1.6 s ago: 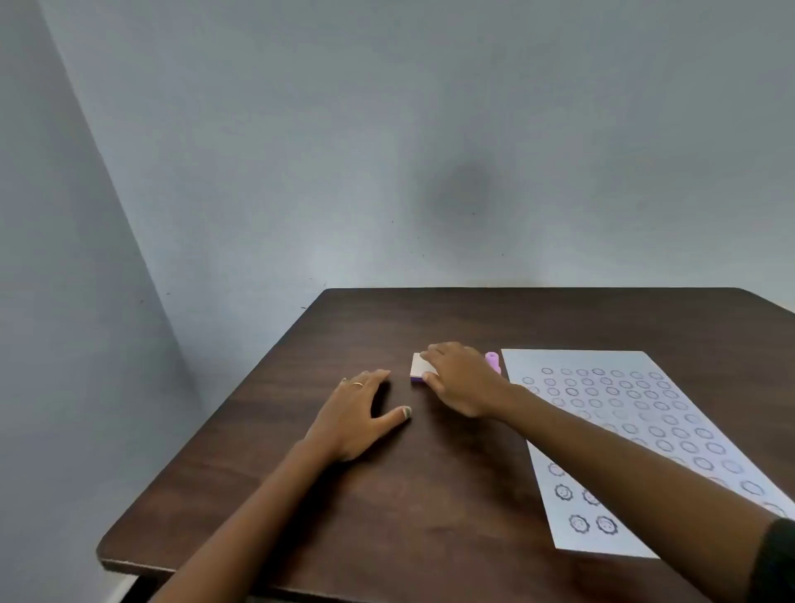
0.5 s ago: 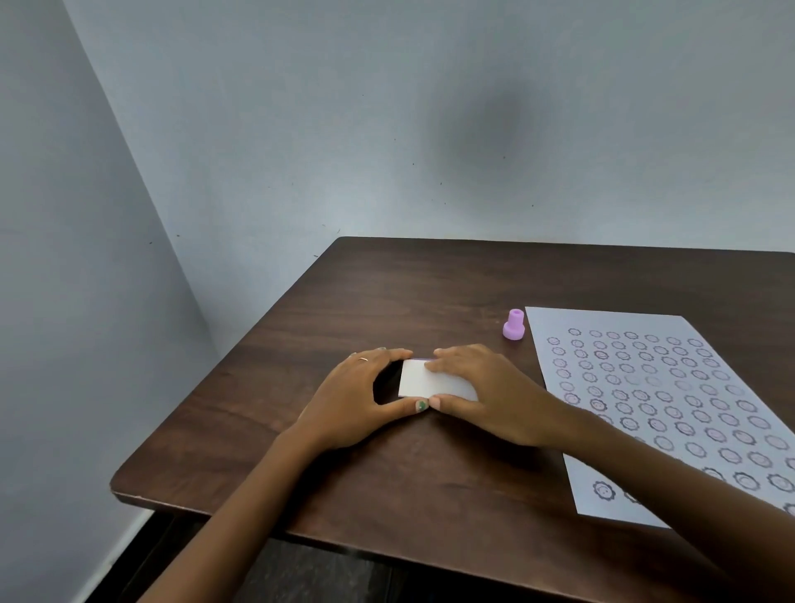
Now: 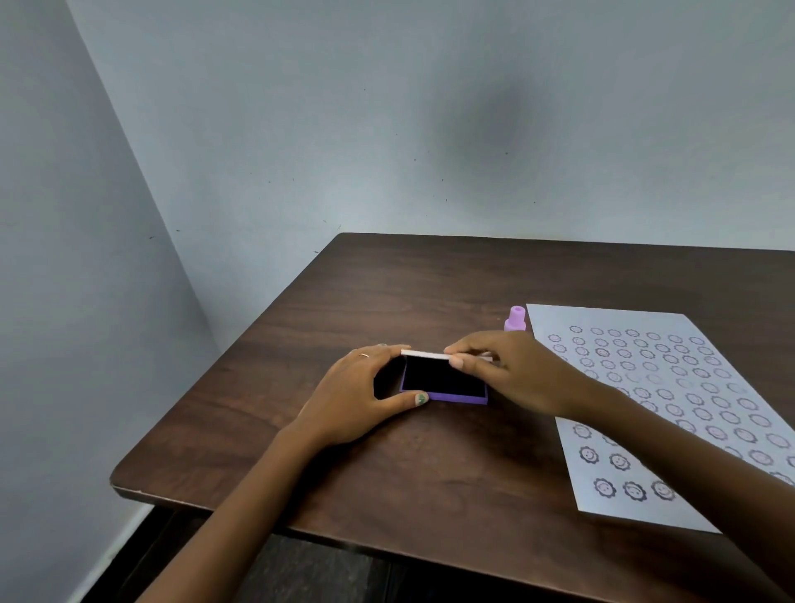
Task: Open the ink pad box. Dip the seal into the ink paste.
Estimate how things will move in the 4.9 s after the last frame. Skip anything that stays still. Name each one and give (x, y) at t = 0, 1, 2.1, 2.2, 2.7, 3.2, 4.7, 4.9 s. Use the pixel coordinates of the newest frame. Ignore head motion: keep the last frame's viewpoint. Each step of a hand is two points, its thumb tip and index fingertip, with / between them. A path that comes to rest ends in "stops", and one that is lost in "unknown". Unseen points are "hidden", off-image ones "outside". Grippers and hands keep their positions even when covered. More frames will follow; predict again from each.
purple ink pad box with white lid: (445, 378) (445, 361) stops
small pink seal stamp: (515, 320) hidden (516, 320) (515, 321) (520, 358) (561, 347) (572, 305) (563, 302)
round pink cap with yellow smiley: hidden hidden (514, 332) (514, 332) (517, 371) (556, 361) (562, 312) (553, 303)
left hand: (423, 393)/(410, 344) (424, 392)/(410, 338) (424, 392)/(413, 342) (423, 393)/(412, 343) (425, 382)/(412, 332) (590, 409)/(582, 405) (563, 301)/(544, 279) (558, 300)/(547, 291)
right hand: (452, 354)/(441, 354) (448, 305)/(445, 304) (511, 312)/(514, 302) (512, 315)/(511, 306) (517, 357)/(514, 342) (555, 347)/(554, 327) (569, 300)/(558, 296) (569, 299)/(551, 296)

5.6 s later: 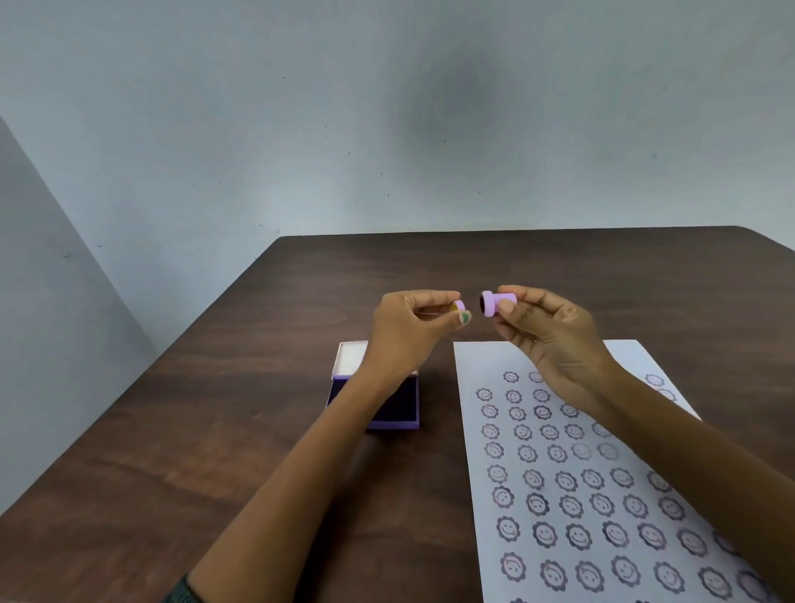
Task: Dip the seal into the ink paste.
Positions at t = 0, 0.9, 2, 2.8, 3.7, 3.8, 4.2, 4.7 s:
purple ink pad box with white lid: (375, 388) (375, 388) (354, 413) (356, 421) (355, 416) (357, 419) stops
small pink seal stamp: (497, 303) (464, 317) (337, 401) stops
round pink cap with yellow smiley: (460, 310) (440, 354) stops
left hand: (465, 311)/(457, 292) (392, 316)/(401, 312) (340, 427)/(333, 364) stops
right hand: (506, 305)/(500, 285) (467, 311)/(466, 291) (333, 409)/(325, 388) (340, 402)/(329, 387) (340, 394)/(327, 385) (343, 397)/(327, 389) (339, 402)/(328, 395) (335, 413)/(330, 394)

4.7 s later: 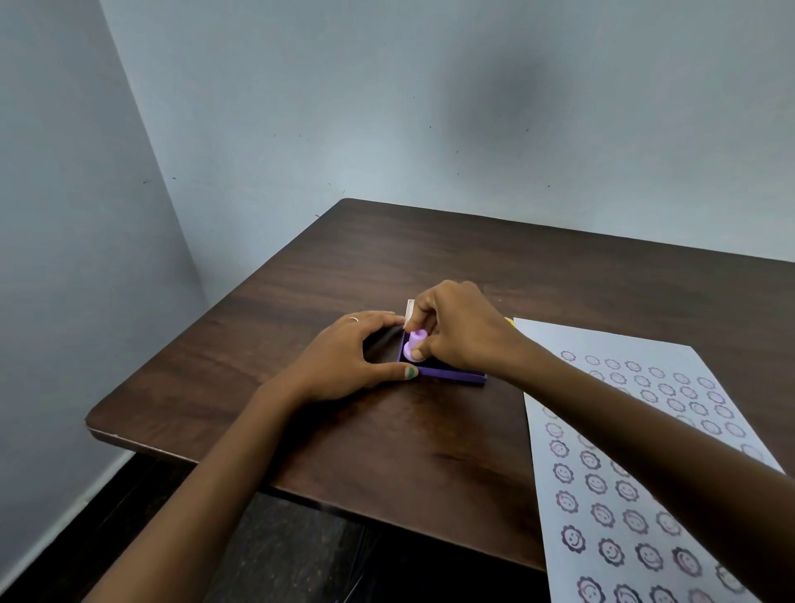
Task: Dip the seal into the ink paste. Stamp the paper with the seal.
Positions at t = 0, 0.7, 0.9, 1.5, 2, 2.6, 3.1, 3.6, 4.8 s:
purple ink pad box with white lid: (436, 362) (437, 360) (436, 360) (436, 360) (445, 339) (454, 329) stops
small pink seal stamp: (416, 344) (417, 342) (416, 342) (416, 341) (474, 297) (592, 290) (567, 318) (550, 333) (545, 341)
left hand: (414, 369)/(411, 317) (416, 366)/(412, 315) (415, 367)/(413, 315) (414, 366)/(412, 315) (417, 364)/(412, 310) (414, 339)/(406, 301) (568, 359)/(550, 298) (560, 375)/(542, 315) (561, 378)/(542, 317)
right hand: (412, 352)/(408, 336) (417, 335)/(408, 333) (415, 336)/(406, 333) (416, 337)/(407, 329) (487, 300)/(471, 289) (608, 289)/(591, 272) (569, 319)/(565, 294) (550, 331)/(545, 308) (543, 340)/(538, 323)

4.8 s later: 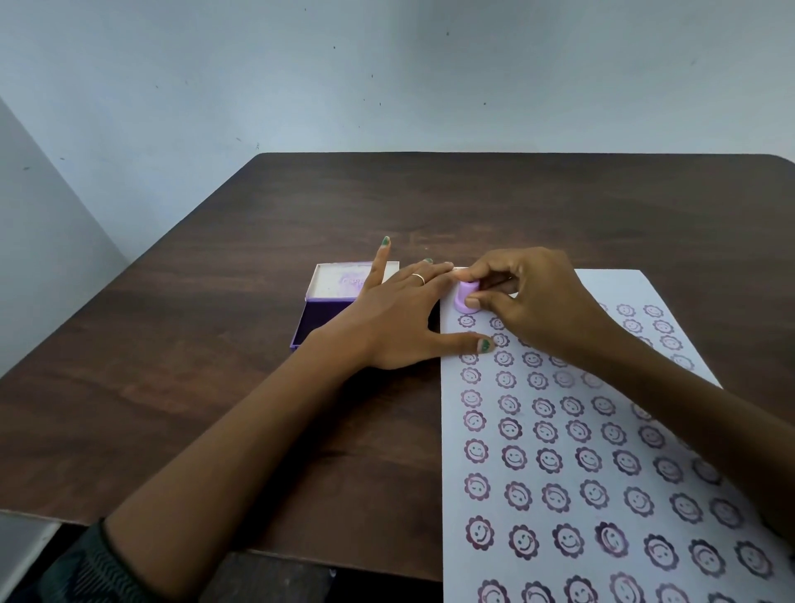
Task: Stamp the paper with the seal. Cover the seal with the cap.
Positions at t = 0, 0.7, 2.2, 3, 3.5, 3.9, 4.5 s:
small pink seal stamp: (467, 295) (468, 295) (520, 245) (521, 244) (500, 251) stops
round pink cap with yellow smiley: hidden hidden (428, 280) (450, 241) (470, 252) (480, 254) (479, 262)
left hand: (486, 336)/(469, 265) (487, 338)/(469, 266) (436, 275)/(440, 254) (455, 235)/(453, 228) (467, 252)/(468, 233) (478, 256)/(479, 231) (479, 266)/(477, 243)
right hand: (463, 293)/(458, 274) (463, 295)/(458, 272) (519, 242)/(527, 219) (521, 242)/(525, 222) (511, 252)/(508, 229) (512, 255)/(506, 230) (501, 265)/(504, 237)

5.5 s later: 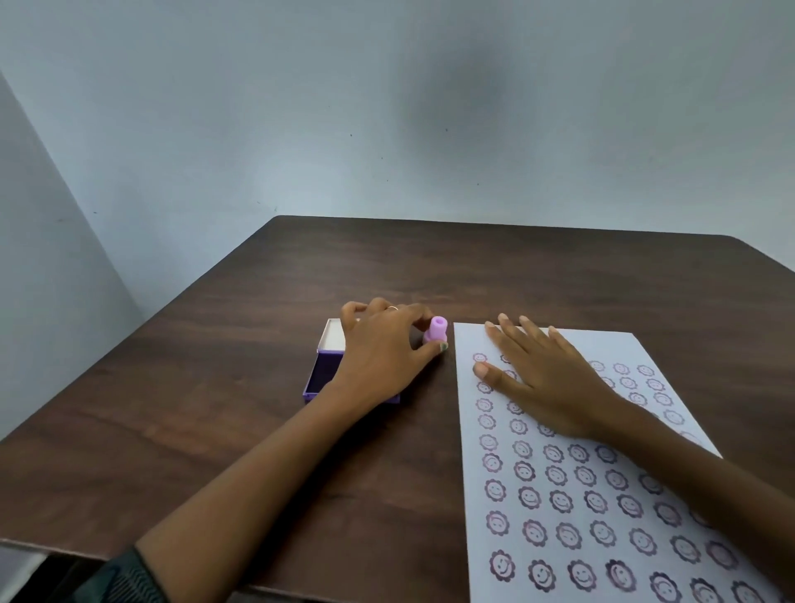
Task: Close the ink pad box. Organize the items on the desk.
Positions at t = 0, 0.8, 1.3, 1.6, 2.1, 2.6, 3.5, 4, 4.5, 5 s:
purple ink pad box with white lid: (334, 358) (334, 358) (347, 359) (347, 360) (350, 359) (345, 360) (336, 377) (343, 378) (355, 370) (368, 346)
white paper sheet with smiley stamps: (581, 444) (606, 436) (606, 436) (606, 436) (606, 436) (606, 436) (606, 436) (606, 436) (606, 436) (600, 419)
left hand: (446, 328)/(436, 315) (386, 374)/(368, 295) (358, 394)/(327, 311) (358, 391)/(333, 315) (358, 398)/(343, 340) (359, 396)/(315, 309) (358, 400)/(339, 340) (353, 389)/(347, 331) (348, 380)/(372, 335) (388, 382)/(383, 316)
right hand: (484, 367)/(486, 317) (445, 296)/(439, 285) (359, 311)/(367, 311) (359, 312)/(363, 314) (368, 299)/(370, 304) (364, 302)/(364, 306) (356, 391)/(351, 369) (373, 392)/(350, 362) (482, 355)/(473, 336) (491, 351)/(507, 315)

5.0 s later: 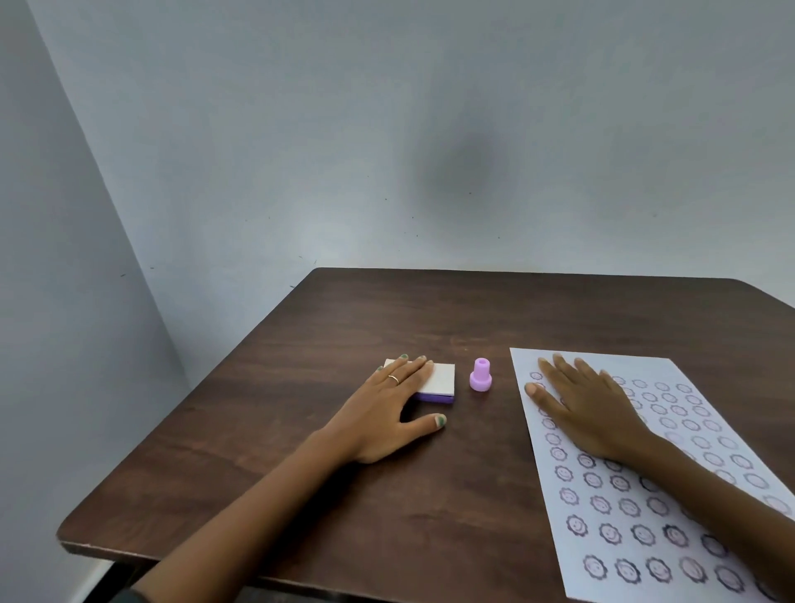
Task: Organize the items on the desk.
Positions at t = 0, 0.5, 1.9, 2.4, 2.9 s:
purple ink pad box with white lid: (424, 382) (430, 358) (423, 351) stops
small pink seal stamp: (481, 374) (481, 374) (468, 342) stops
round pink cap with yellow smiley: (479, 387) (479, 387) (467, 353) stops
white paper sheet with smiley stamps: (638, 448) (618, 427) stops
left hand: (444, 414)/(433, 355) (452, 390)/(438, 335) (444, 374)/(430, 329) (444, 374)/(433, 325) (447, 376)/(442, 333)
right hand: (531, 386)/(541, 354) (515, 367)/(525, 338) (467, 346)/(468, 340) (487, 346)/(488, 325) (494, 367)/(490, 350)

